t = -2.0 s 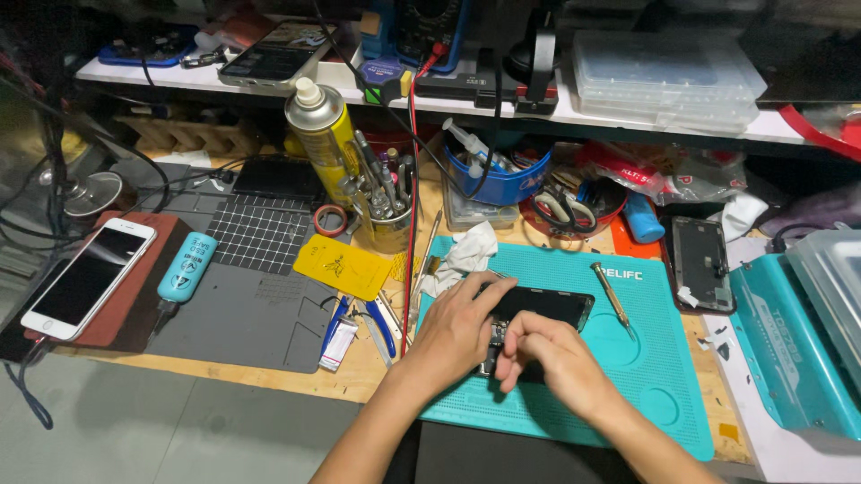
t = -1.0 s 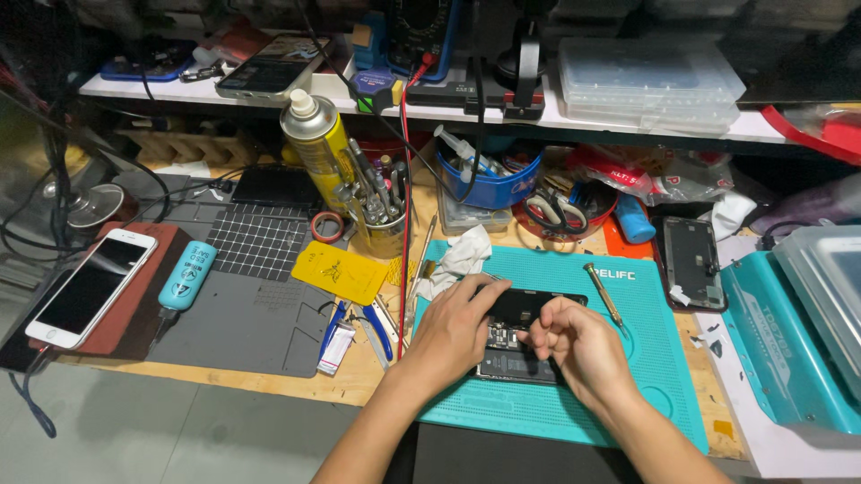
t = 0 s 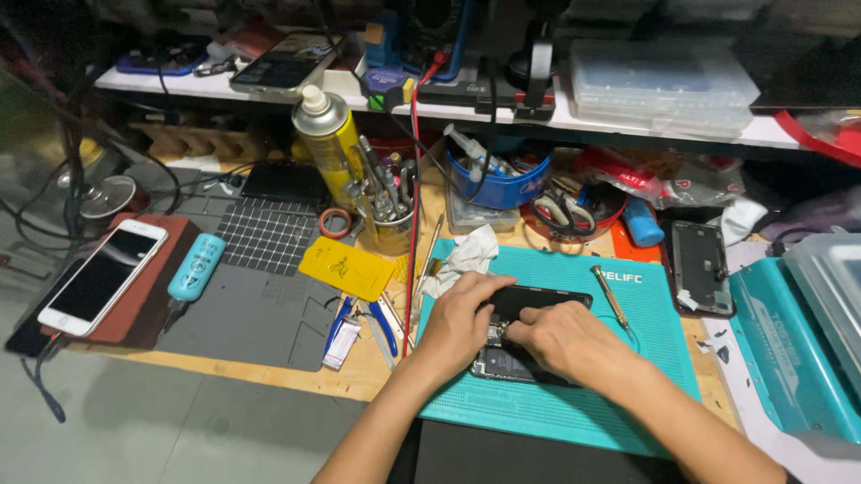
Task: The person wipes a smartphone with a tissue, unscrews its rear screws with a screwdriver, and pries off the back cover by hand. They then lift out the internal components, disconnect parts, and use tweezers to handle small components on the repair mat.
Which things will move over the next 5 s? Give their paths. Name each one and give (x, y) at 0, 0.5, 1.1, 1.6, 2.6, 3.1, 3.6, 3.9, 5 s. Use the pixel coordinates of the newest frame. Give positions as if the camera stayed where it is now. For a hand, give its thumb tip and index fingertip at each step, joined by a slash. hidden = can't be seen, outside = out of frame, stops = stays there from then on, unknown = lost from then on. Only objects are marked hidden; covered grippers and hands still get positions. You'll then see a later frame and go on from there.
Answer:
black phone screen panel: (541, 301) (533, 300) (533, 299) (534, 294) (519, 271) (547, 272) (628, 291) (611, 292) (631, 289)
gold screwdriver: (611, 298) (611, 298) (611, 298) (611, 298) (604, 271) (639, 258) (654, 298) (640, 286) (551, 271)
small black flex cable: hidden hidden hidden hidden (569, 315) (569, 315) (569, 315) (568, 316) (522, 270)
left hand: (488, 309)/(511, 280) (490, 310)/(506, 279) (490, 309)/(504, 279) (490, 307)/(505, 279) (479, 261)/(473, 237) (506, 244)/(504, 232) (593, 265)/(592, 255) (555, 314)/(543, 295) (505, 273)/(511, 262)
right hand: (528, 344)/(521, 338) (537, 346)/(520, 339) (545, 350)/(508, 338) (510, 341)/(504, 339) (588, 273)/(604, 254) (630, 267)/(629, 247) (637, 335)/(660, 263) (636, 332)/(625, 252) (528, 277)/(530, 265)

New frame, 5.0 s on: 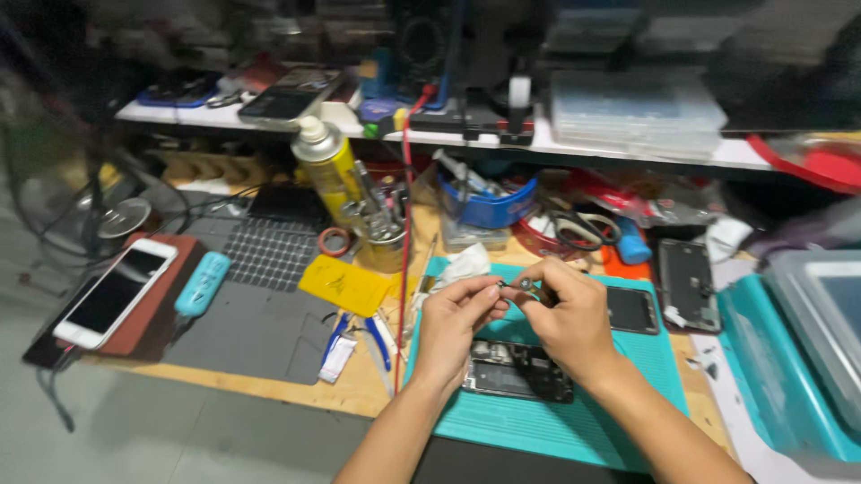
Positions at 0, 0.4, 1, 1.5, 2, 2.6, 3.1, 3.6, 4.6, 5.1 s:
opened phone body: (515, 371) (515, 371) (505, 370) (504, 369) (503, 370) (519, 321) (527, 347) (548, 355) (500, 330) (466, 317)
gold screwdriver: (534, 288) (494, 297) hidden hidden hidden hidden (604, 330) (602, 316) hidden hidden
crumpled white tissue: (464, 265) (466, 265) (475, 263) (448, 272) (419, 281) stops
small black flex cable: (506, 286) hidden hidden hidden hidden (452, 281) stops
left hand: (492, 290)/(499, 279) (454, 281)/(452, 275) (490, 304)/(489, 275) (432, 273)/(430, 263) (484, 311)/(484, 298) (458, 276)/(485, 279) (520, 332)/(529, 311) (549, 342)/(553, 325) (492, 311)/(494, 296) (454, 306)/(456, 297)
right hand: (514, 294)/(515, 282) (494, 305)/(479, 289) (527, 406)/(516, 339) (524, 406)/(516, 343) (523, 404)/(520, 344) (520, 361)/(546, 308) (565, 335)/(562, 323) (559, 326)/(556, 315) (548, 341)/(553, 347) (518, 302)/(511, 289)

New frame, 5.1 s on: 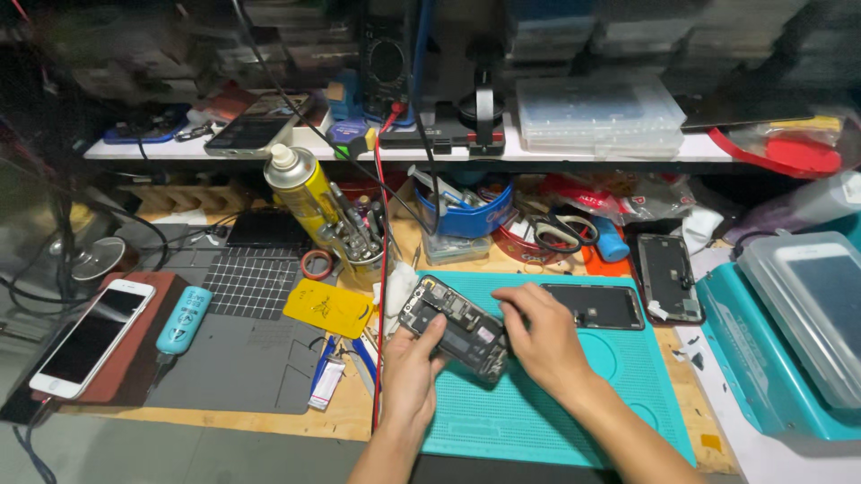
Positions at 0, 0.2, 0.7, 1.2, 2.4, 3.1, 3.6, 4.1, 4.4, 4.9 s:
opened phone body: (455, 328) (479, 319) (513, 304) (515, 303) (511, 306) (508, 307) (491, 318) (508, 355) (512, 362) (508, 323)
left hand: (441, 318)/(442, 309) (474, 330)/(461, 309) (505, 321)/(489, 307) (507, 321)/(491, 307) (503, 323)/(490, 312) (500, 325)/(486, 315) (498, 322)/(491, 309) (494, 326)/(496, 318) (491, 322)/(498, 324) (468, 314)/(481, 301)
right hand: (504, 309)/(496, 297) (516, 329)/(488, 310) (533, 333)/(500, 299) (542, 330)/(506, 300) (541, 312)/(503, 303) (535, 313)/(502, 308) (519, 324)/(514, 300) (517, 323)/(519, 310) (520, 319)/(523, 310) (527, 344)/(497, 324)

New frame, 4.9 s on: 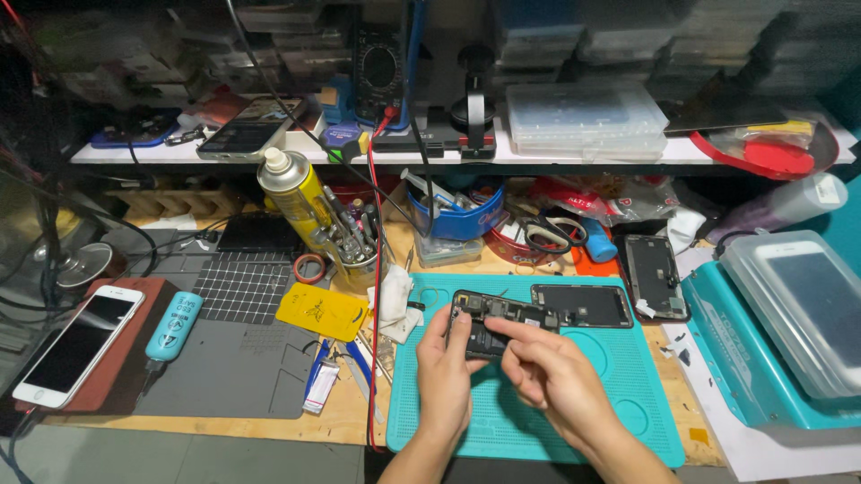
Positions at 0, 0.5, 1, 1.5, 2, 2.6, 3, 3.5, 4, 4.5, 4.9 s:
opened phone body: (500, 324) (496, 315) (488, 318) (488, 318) (439, 325) (414, 359) (460, 352) (453, 353) stops
gold screwdriver: (499, 297) (499, 297) (499, 297) (499, 297) (499, 297) (466, 319) (488, 297) (513, 274) stops
red multimeter lead: (379, 247) (379, 247) (379, 247) (379, 247) (379, 247) (379, 247) (379, 247) (370, 269) (348, 274) (341, 276) (351, 271)
left hand: (462, 316)/(474, 303) (463, 322)/(462, 298) (463, 328)/(459, 303) (456, 323)/(457, 300) (401, 306)/(398, 289) (419, 311)/(409, 294) (460, 311)/(443, 285) (372, 322)/(371, 306) (359, 328)/(358, 316) (344, 327)/(348, 317) (358, 320)/(354, 307)
right hand: (520, 345)/(490, 326) (521, 344)/(488, 317) (515, 350)/(481, 320) (519, 325)/(483, 318) (543, 306)/(535, 299) (493, 320)/(491, 314) (489, 304)/(477, 292) (429, 334)/(410, 324) (374, 347)/(371, 339) (377, 347)/(379, 341) (366, 342)/(374, 339)

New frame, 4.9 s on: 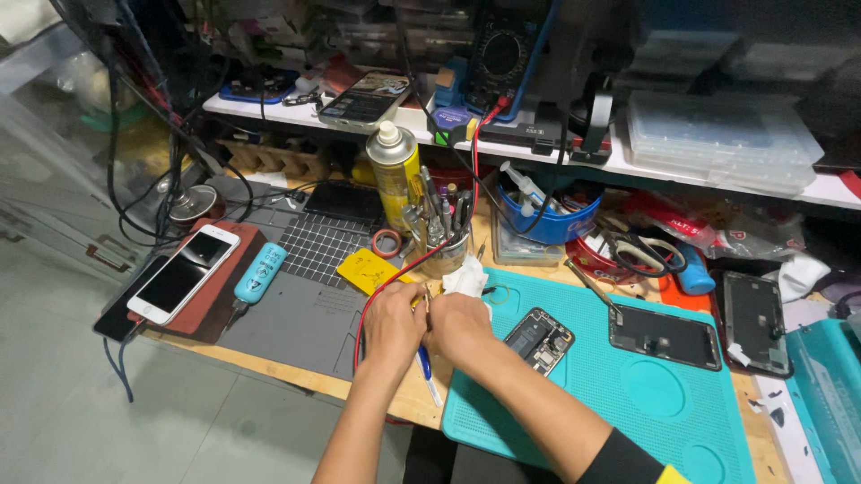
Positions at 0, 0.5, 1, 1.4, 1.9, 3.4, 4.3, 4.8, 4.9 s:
opened phone body: (534, 347) (534, 347) (534, 347) (534, 347) (546, 352) (565, 361) (598, 369) stops
metal tweezers: (429, 298) (442, 315) (594, 337) (617, 344) (650, 357) (663, 373) (733, 352) (753, 346) (753, 352)
small camera module: hidden hidden hidden hidden hidden (584, 361) (590, 328) (616, 360) (616, 360)
red multimeter lead: (428, 255) (430, 256) (466, 247) stops
left hand: (422, 304)/(420, 291) (427, 292)/(425, 283) (560, 329)/(563, 312) (586, 340)/(588, 328) (549, 381)/(525, 304) (585, 375)/(569, 358) (583, 323)/(579, 322) (655, 311)/(646, 301) (635, 327)/(627, 313)
right hand: (425, 327)/(433, 326) (458, 330)/(470, 321) (636, 360)/(636, 352) (671, 370)/(667, 358) (609, 353)/(606, 343) (624, 367)/(621, 366) (705, 348)/(672, 343) (728, 361)/(717, 354) (726, 366)/(715, 361)

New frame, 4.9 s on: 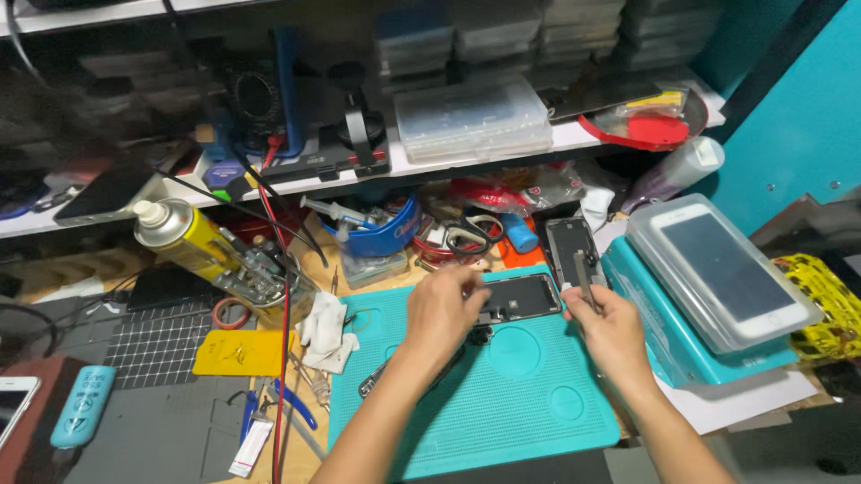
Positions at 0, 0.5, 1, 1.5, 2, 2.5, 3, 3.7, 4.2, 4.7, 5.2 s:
opened phone body: (393, 374) (393, 374) (393, 374) (393, 374) (393, 374) (412, 364) (385, 336) (351, 341) (362, 344) (372, 363) (377, 369)
gold screwdriver: (442, 277) (442, 277) (442, 277) (426, 266) (451, 268) (431, 274) stops
metal tweezers: (584, 280) (549, 293) (566, 286) (564, 290) (504, 308) (473, 327) (494, 295) (488, 283) (498, 280) (492, 296) (499, 296)
small camera module: (479, 335) (483, 335) (496, 323) (527, 282) (527, 282) (527, 282) (527, 282) hidden hidden hidden hidden
left hand: (485, 297)/(476, 288) (488, 355)/(475, 332) (502, 336)/(485, 319) (472, 287)/(476, 280) (445, 284)/(444, 272) (438, 380)/(408, 333) (405, 316)/(407, 294) (392, 331)/(397, 321) (400, 337)/(417, 330) (402, 338)/(407, 333) (397, 343)/(408, 337)
right hand: (569, 299)/(562, 298) (536, 310)/(532, 307) (552, 305)/(543, 300) (549, 309)/(541, 305) (499, 327)/(491, 330) (471, 342)/(481, 341) (468, 324)/(464, 310) (458, 323)/(459, 313) (472, 319)/(467, 311) (464, 333)/(464, 318) (471, 336)/(471, 322)

